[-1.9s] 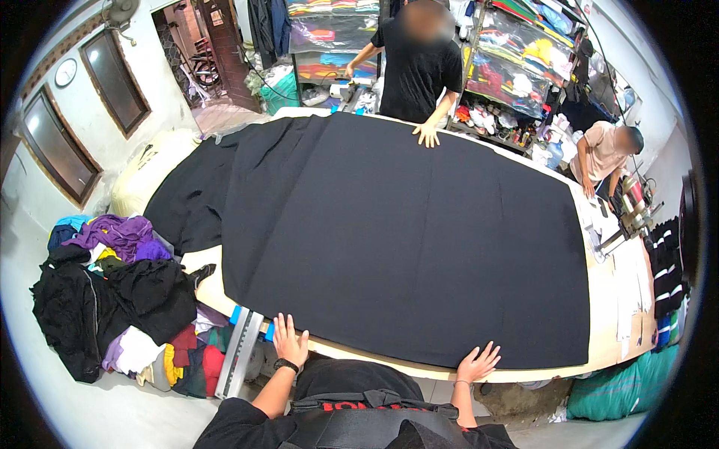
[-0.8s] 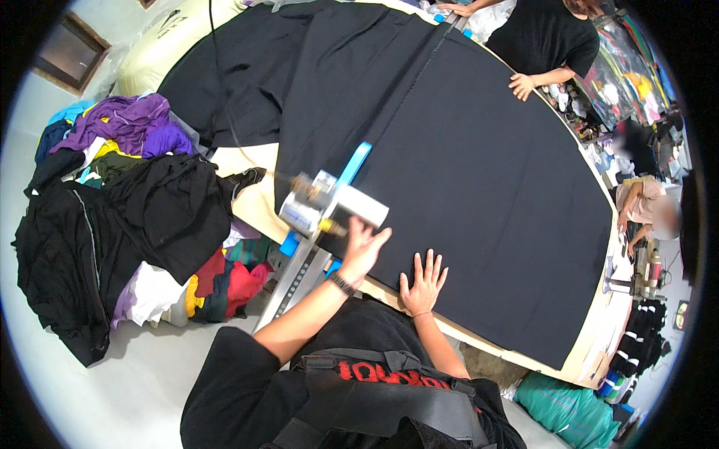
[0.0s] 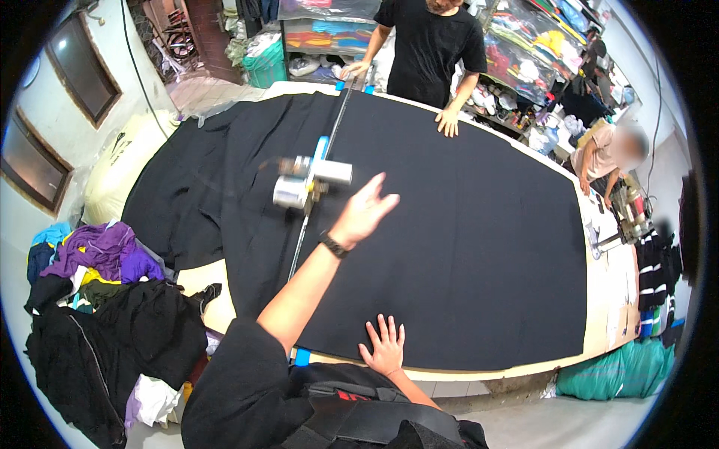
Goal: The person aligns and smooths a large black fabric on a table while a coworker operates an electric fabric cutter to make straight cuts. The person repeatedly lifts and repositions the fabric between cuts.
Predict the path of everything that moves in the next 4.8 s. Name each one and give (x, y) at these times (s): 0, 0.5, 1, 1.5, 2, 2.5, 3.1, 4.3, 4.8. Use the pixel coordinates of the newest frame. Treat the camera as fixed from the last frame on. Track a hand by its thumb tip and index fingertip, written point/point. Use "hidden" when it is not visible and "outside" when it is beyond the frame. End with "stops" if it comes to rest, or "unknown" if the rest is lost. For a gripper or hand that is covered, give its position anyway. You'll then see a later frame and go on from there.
large black fabric: (348, 247) (348, 247) (348, 247) (348, 247) (233, 178) (393, 218) (395, 241) (400, 243) (409, 246)
electric fabric cutter with blue handle: (307, 182) (364, 65) stops
long metal cutter guide rail: (306, 224) (312, 206) (309, 218) (308, 223) (272, 379) stops
left hand: (393, 197)/(386, 179) (269, 343)/(258, 346) (267, 370)/(262, 376) (264, 339)/(259, 332) (270, 277)/(269, 270) (337, 345)/(356, 322) (265, 296)/(272, 291) (258, 315)/(261, 317) (265, 313)/(265, 317)
right hand: (361, 346)/(369, 323) (338, 344)/(340, 324) (298, 362)/(298, 338) (329, 371)/(327, 363) (355, 355)/(353, 348) (546, 336)/(539, 321) (481, 344)/(482, 343) (491, 356)/(495, 358) (495, 357)/(499, 361)

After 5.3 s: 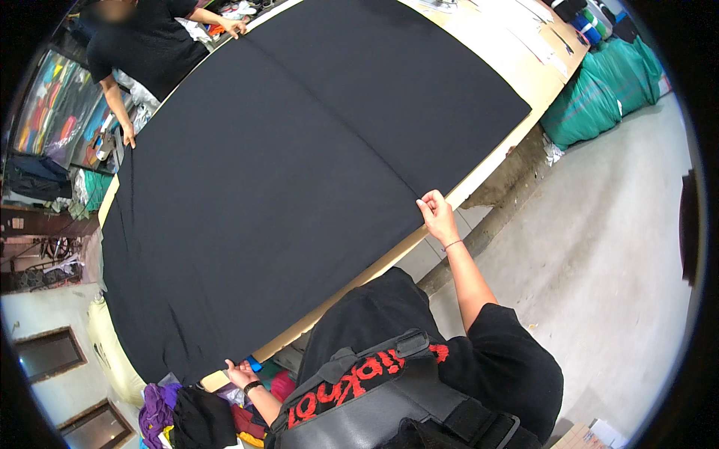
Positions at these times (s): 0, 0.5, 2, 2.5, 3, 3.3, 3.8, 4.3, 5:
large black fabric: (258, 196) (256, 200) (217, 239) (208, 253) (200, 256) (203, 254) (195, 267) stops
left hand: (222, 358)/(229, 356) (234, 352)/(240, 354) (285, 325)/(283, 326) (219, 346)/(231, 352) (213, 363)/(217, 362) (220, 358)/(224, 361) (211, 351)/(199, 357) (234, 335)/(226, 337) (247, 318)/(248, 322)
right hand: (418, 201)/(423, 203) (423, 204)/(425, 199) (328, 253)/(316, 230) (306, 302)/(287, 276) unknown

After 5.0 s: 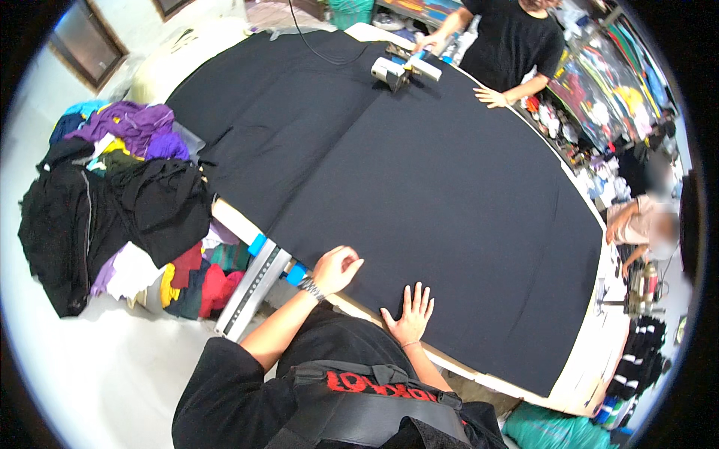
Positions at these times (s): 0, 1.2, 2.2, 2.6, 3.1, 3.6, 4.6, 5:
large black fabric: (376, 180) (376, 180) (376, 180) (376, 180) (283, 96) (350, 120) (409, 169) (455, 202)
electric fabric cutter with blue handle: (400, 71) (334, 153) (442, 26) stops
long metal cutter guide rail: (253, 290) (253, 290) (328, 175) (339, 155) (273, 281) stops
left hand: (360, 261)/(352, 262) (390, 135)/(377, 135) (247, 273)/(245, 288) (259, 259)/(252, 260) (283, 185)/(282, 180) (364, 280)/(369, 280) (295, 194)/(290, 205) (258, 177)/(270, 170)
right hand: (383, 309)/(409, 286) (382, 314)/(408, 291) (300, 284)/(306, 256) (295, 300)/(294, 285) (343, 280)/(344, 269) (387, 255)/(394, 270) (500, 329)/(498, 339) (517, 346)/(521, 347)

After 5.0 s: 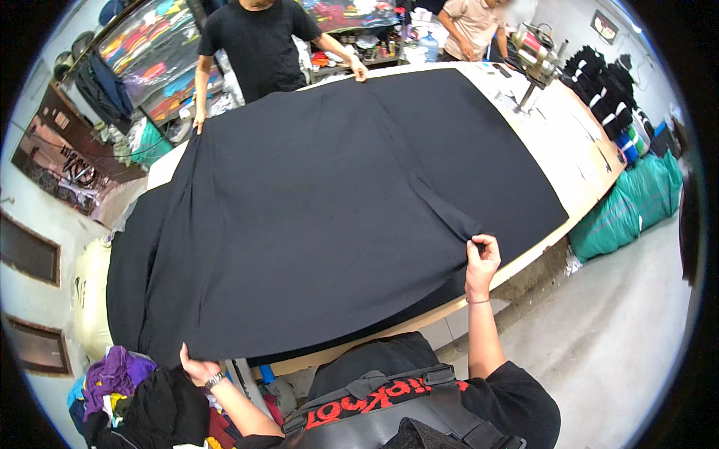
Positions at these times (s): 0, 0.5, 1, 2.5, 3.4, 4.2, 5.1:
large black fabric: (298, 219) (312, 221) (320, 227) (315, 239) (337, 205) (337, 185) (294, 231)
left hand: (184, 344)/(188, 331) (206, 347)/(217, 347) (216, 356)/(226, 363) (229, 362)/(231, 375) (314, 344)/(291, 331) (314, 351)/(288, 341) (319, 348)/(299, 333)
right hand: (468, 244)/(472, 241) (458, 269)/(460, 268) (469, 280)/(472, 277) (476, 283)/(477, 281) (422, 188)/(428, 188) (400, 173)/(405, 164) (427, 220)/(437, 204)

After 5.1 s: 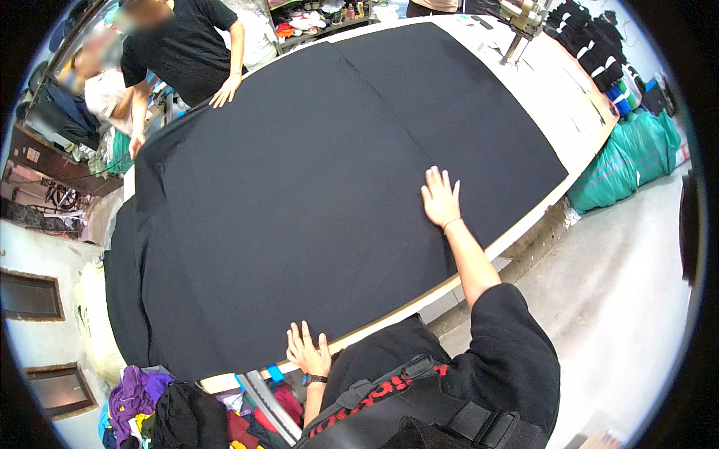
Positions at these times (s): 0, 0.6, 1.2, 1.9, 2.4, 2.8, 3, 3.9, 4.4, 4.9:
left hand: (323, 338)/(300, 324) (246, 347)/(228, 338) (243, 344)/(224, 342) (284, 350)/(260, 339) (268, 343)/(247, 349) (273, 348)/(250, 357) (277, 351)/(254, 362) (284, 353)/(262, 364) (298, 348)/(268, 351) (236, 341)/(228, 333)
right hand: (420, 188)/(428, 169) (352, 312)/(349, 289) (349, 312)/(348, 290) (433, 215)/(441, 198) (443, 240)/(455, 218) (419, 180)/(424, 163) (397, 167)/(405, 148) (350, 121)/(361, 102) (327, 330)/(311, 313) (337, 330)/(318, 304)

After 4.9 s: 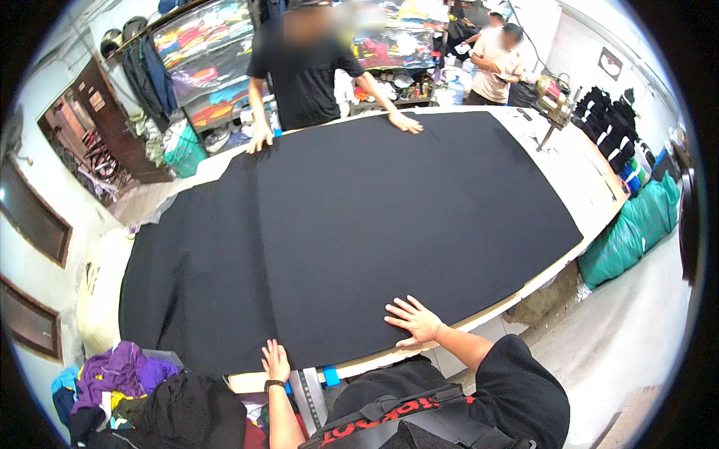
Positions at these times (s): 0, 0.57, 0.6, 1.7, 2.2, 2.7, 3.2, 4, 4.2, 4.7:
electric fabric cutter with blue handle: (260, 119) (260, 119) (260, 119) (260, 119) (247, 375) (243, 259) (286, 90) stops
long metal cutter guide rail: (309, 398) (309, 398) (309, 398) (309, 398) (309, 398) (309, 398) (309, 398) (269, 247) (274, 247) (277, 259)
left hand: (282, 346)/(271, 339) (297, 354)/(289, 352) (305, 354)/(298, 353) (359, 307)/(339, 297) (307, 366)/(302, 366) (294, 247)/(295, 250) (313, 332)/(299, 330) (299, 410)/(295, 412) (301, 413)/(296, 415) (258, 353)/(254, 350)
right hand: (398, 345)/(386, 318) (397, 350)/(386, 323) (397, 350)/(386, 324) (392, 339)/(385, 313) (381, 339)/(373, 314) (378, 343)/(371, 318) (359, 337)/(355, 316) (330, 394)/(310, 378) (330, 397)/(316, 389) (354, 355)/(353, 352)

